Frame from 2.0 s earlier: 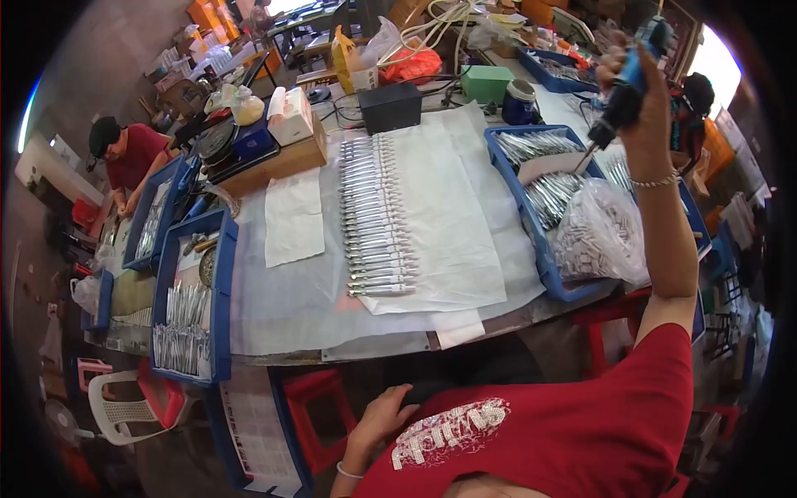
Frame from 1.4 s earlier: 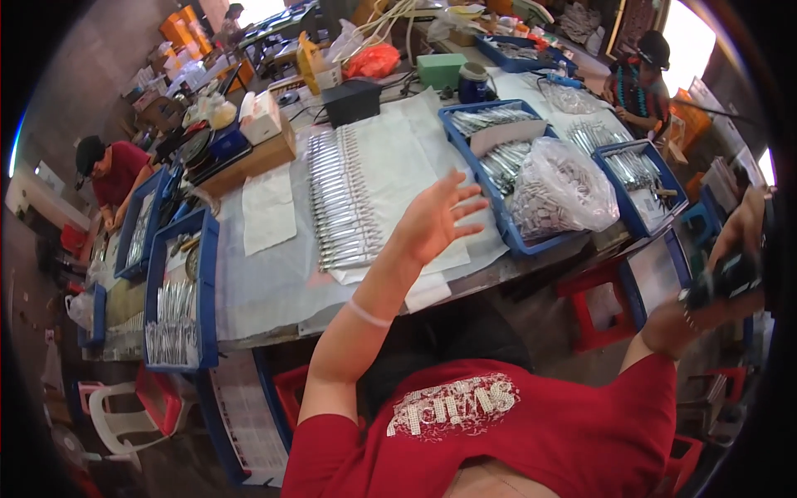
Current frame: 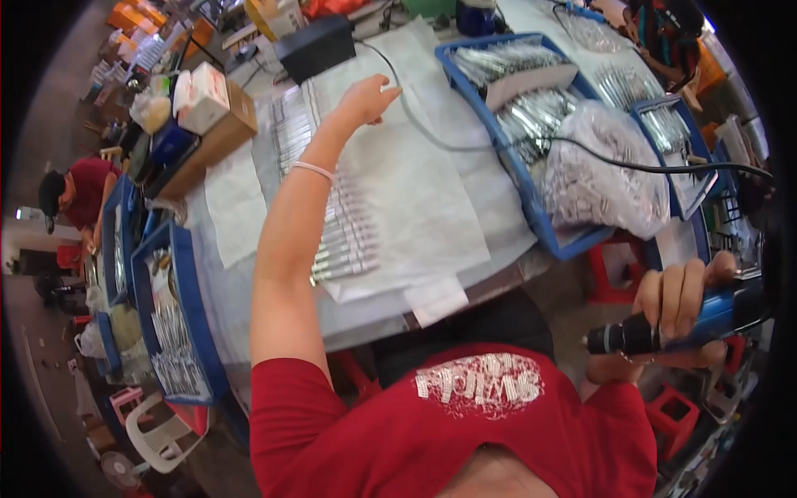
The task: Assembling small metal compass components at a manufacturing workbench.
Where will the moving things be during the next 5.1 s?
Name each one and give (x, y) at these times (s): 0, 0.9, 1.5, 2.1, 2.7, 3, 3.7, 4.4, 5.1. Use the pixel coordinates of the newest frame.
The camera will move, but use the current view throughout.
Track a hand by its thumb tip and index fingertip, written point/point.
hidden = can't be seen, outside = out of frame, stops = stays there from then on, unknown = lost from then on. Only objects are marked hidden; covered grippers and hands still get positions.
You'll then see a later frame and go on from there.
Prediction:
blue and black electric screwdriver: (704, 319) (551, 443) (609, 327) (599, 302) (525, 340) (518, 341) (490, 305) (486, 315) (487, 321)
silver drafting compass: (345, 274) (345, 274) (345, 274) (345, 274) (357, 270) (365, 274) (390, 330) (447, 343) (448, 333)
left hand: (401, 93)/(388, 89) (424, 373)/(406, 335) (410, 343)/(406, 319) (354, 308)/(350, 297) (357, 274)/(355, 262) (361, 278)/(358, 267) (391, 339)/(381, 319) (434, 325)/(462, 325) (438, 322)/(461, 331)
right hand: (709, 362)/(724, 251) (518, 474)/(561, 438) (567, 353)/(600, 292) (577, 346)/(598, 275) (500, 378)/(515, 313) (486, 371)/(499, 310) (468, 333)/(464, 302) (463, 342)/(460, 309) (468, 353)/(464, 313)

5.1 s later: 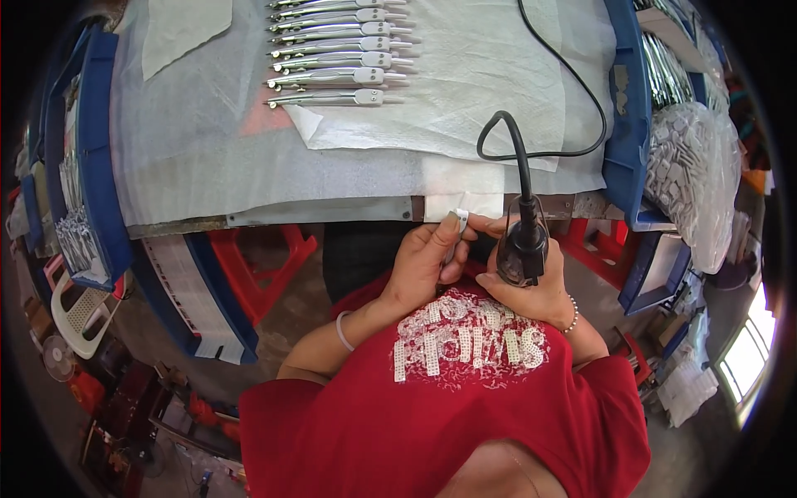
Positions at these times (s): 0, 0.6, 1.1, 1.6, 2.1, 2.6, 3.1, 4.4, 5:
blue and black electric screwdriver: (523, 249) (540, 353) (535, 335) (523, 330) (518, 315) (544, 325) (540, 322) (528, 321) (544, 326)
left hand: (448, 218)/(472, 240) (466, 234)/(483, 235) (469, 235)/(484, 238) (472, 238)/(486, 242) (472, 243)/(486, 250) (471, 236)/(484, 246) (473, 235)/(475, 257) unknown
right hand: (480, 280)/(495, 223) (496, 410)/(573, 381) (486, 390)/(555, 357) (471, 376)/(540, 343) (464, 364)/(528, 321) (506, 381)/(577, 324) (485, 365)/(555, 321) (479, 368)/(538, 321) (492, 371)/(565, 324)

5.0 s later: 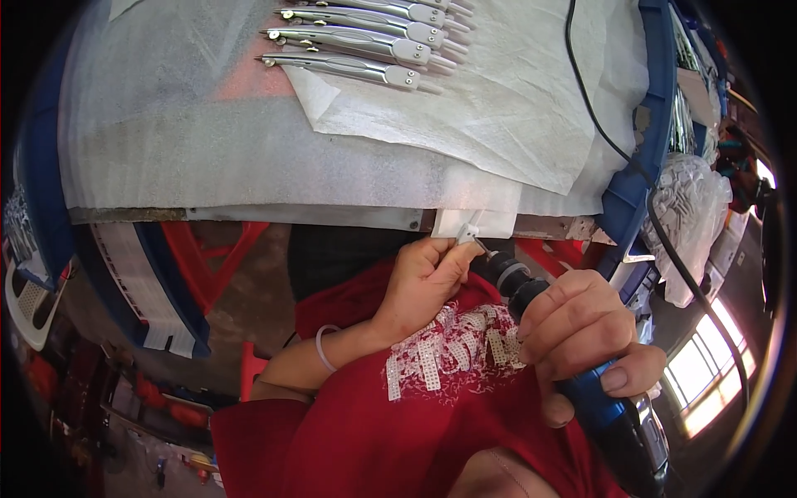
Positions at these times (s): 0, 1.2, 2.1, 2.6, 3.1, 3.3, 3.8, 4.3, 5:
blue and black electric screwdriver: (583, 377) (568, 130) (580, 150) (580, 150) (580, 150) (580, 150) (580, 150) (580, 150) (547, 126)
silver drafting compass: (463, 239) (462, 274) (465, 248) (458, 252) (448, 270) (449, 269) (435, 272) (424, 278) hidden
left hand: (476, 246)/(467, 276) (464, 284)/(482, 274) (467, 260)/(469, 246) (457, 261)/(460, 250) (449, 275)/(452, 259) (448, 278)/(452, 262) (435, 275)/(457, 259) (429, 278)/(438, 271) unknown
right hand: (526, 415)/(609, 382) (537, 153)/(585, 115) (448, 286)/(457, 290) (440, 289)/(445, 293) (438, 309)/(444, 308) (438, 310)/(447, 309) (436, 309)/(431, 317) (532, 244)/(521, 226) (548, 175)/(584, 122)

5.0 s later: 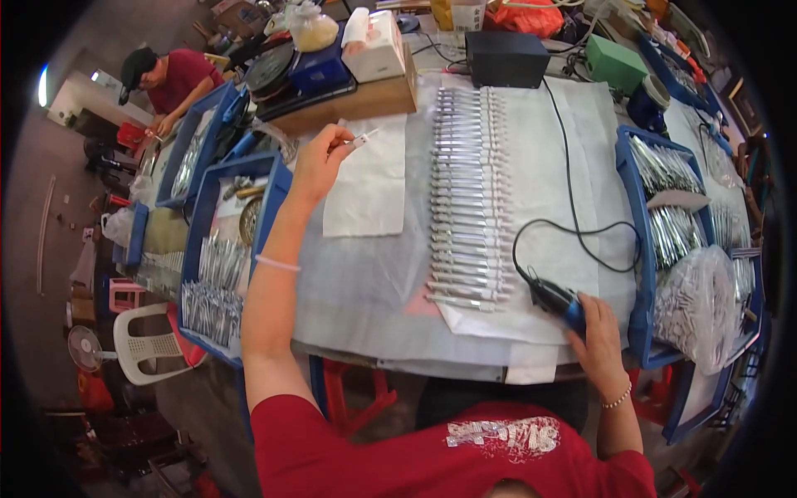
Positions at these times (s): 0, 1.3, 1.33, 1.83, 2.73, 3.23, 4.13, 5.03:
blue and black electric screwdriver: (564, 306) (608, 350) (612, 351) (618, 364) (630, 405) (616, 403) (630, 410) (558, 370)
silver drafting compass: (349, 144) (361, 227) (362, 226) (358, 227) stops
silver drafting compass: (467, 303) (467, 303) (467, 303) (467, 303) (467, 303) (471, 301) (446, 318) (519, 391)
left hand: (349, 148)/(348, 140) (359, 224)/(365, 218) (359, 225)/(364, 217) (357, 233)/(363, 218) (474, 297)/(479, 288) (464, 298)/(465, 288) (452, 334)/(455, 323) (514, 377)/(530, 393)
right hand: (576, 334)/(586, 294) (593, 385)/(612, 327) (593, 387)/(611, 328) (594, 388)/(615, 329) (588, 422)/(609, 378) (577, 422)/(595, 376) (603, 423)/(631, 374) (535, 389)/(543, 362)

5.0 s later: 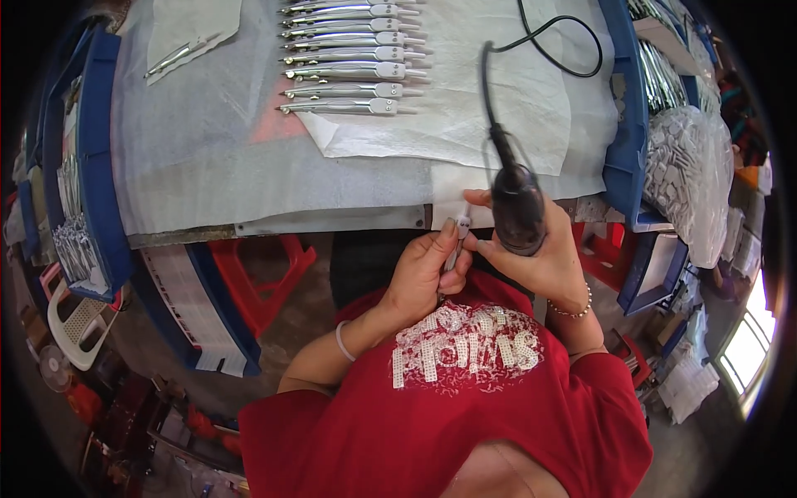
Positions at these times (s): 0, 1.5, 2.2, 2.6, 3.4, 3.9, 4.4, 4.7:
blue and black electric screwdriver: (518, 214) (512, 322) (507, 315) (532, 321) (520, 309) (527, 319) (520, 313) (512, 310)
silver drafting compass: (456, 244) (477, 239) stops
left hand: (446, 223)/(472, 246) (471, 242)/(489, 247) (470, 247)/(485, 255) stops
right hand: (482, 244)/(490, 201) (484, 374)/(540, 351) (476, 362)/(526, 332) (500, 376)/(564, 340) (487, 361)/(535, 330) (499, 370)/(549, 336) (499, 366)/(542, 332) (484, 364)/(528, 330)

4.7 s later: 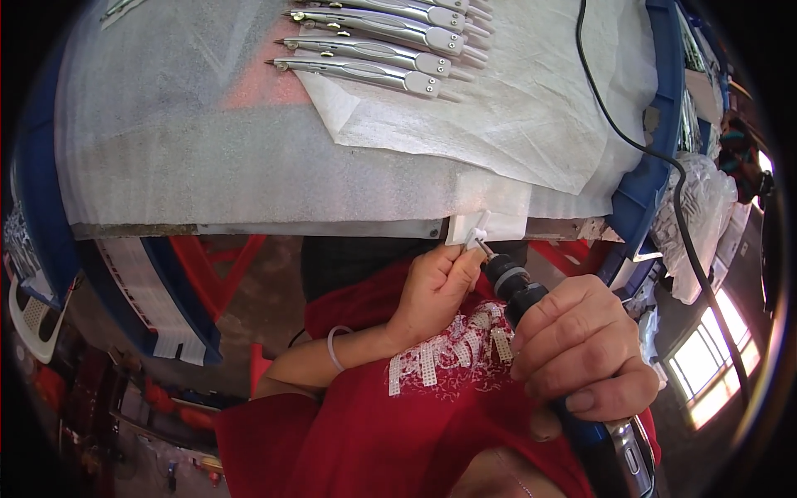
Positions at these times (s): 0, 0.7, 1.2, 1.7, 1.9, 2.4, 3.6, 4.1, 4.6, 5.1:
blue and black electric screwdriver: (577, 386) (591, 389) (586, 386) (665, 204) (597, 134) (611, 151) stops
silver drafting compass: (474, 243) (472, 243) (472, 244) (472, 256) (477, 282) (490, 269) (476, 262) (471, 256) (465, 269) (456, 279)
right hand: (528, 422)/(583, 400) (536, 425)/(602, 400) (530, 422)/(592, 391) (586, 218)/(645, 157) (565, 148)/(609, 128) (507, 290)/(517, 276) (454, 308)/(462, 308) (447, 290)/(455, 300) (441, 310)/(459, 315) (448, 315)/(446, 323)

